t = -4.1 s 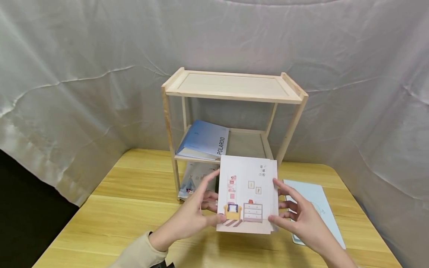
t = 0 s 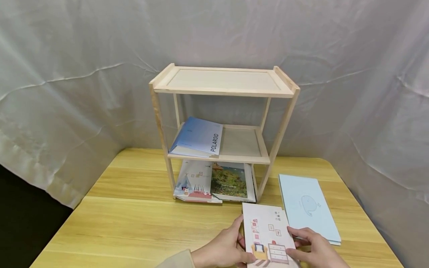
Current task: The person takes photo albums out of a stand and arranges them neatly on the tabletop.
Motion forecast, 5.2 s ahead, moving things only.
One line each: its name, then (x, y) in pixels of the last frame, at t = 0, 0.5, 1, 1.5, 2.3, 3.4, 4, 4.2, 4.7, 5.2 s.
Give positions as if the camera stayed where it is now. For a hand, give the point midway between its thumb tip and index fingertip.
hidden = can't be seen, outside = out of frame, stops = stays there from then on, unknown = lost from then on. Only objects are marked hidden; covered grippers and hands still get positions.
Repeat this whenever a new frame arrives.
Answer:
left hand: (251, 235) (253, 235) (252, 235) (249, 233) (238, 220) (208, 181) (191, 165) (188, 161) (183, 152) unknown
right hand: (287, 238) (288, 239) (287, 240) (286, 239) (280, 228) (258, 200) (248, 187) (243, 182) (236, 171) unknown

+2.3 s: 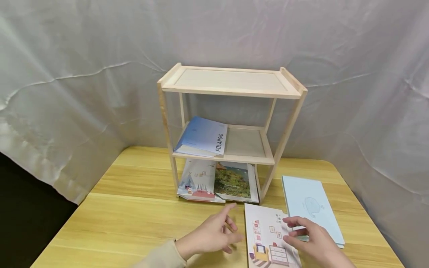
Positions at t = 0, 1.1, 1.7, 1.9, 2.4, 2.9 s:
left hand: (242, 220) (213, 180) (196, 164) (193, 160) (189, 151) unknown
right hand: (284, 229) (262, 200) (252, 187) (248, 182) (240, 171) unknown

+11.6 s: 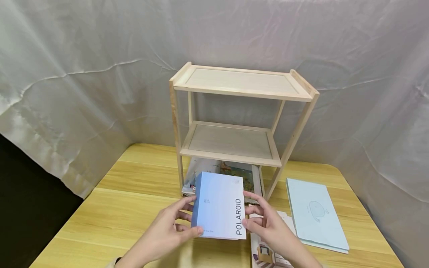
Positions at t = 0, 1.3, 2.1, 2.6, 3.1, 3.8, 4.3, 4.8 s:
blue gradient Polaroid album: (219, 206) (219, 223) (219, 228) (216, 230) stops
left hand: (202, 212) (204, 228) (203, 233) (200, 234) stops
right hand: (244, 205) (241, 222) (238, 226) (234, 228) (232, 230) stops

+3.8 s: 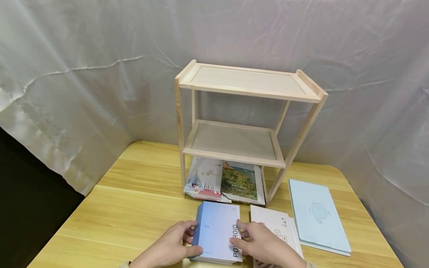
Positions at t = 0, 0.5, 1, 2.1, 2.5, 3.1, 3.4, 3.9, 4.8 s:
left hand: (201, 236) (201, 236) (201, 236) (203, 231) (205, 228) (207, 213) (208, 206) (211, 197) (218, 183)
right hand: (234, 230) (235, 232) (235, 233) (234, 230) (237, 226) (240, 219) (243, 215) (247, 205) (255, 198)

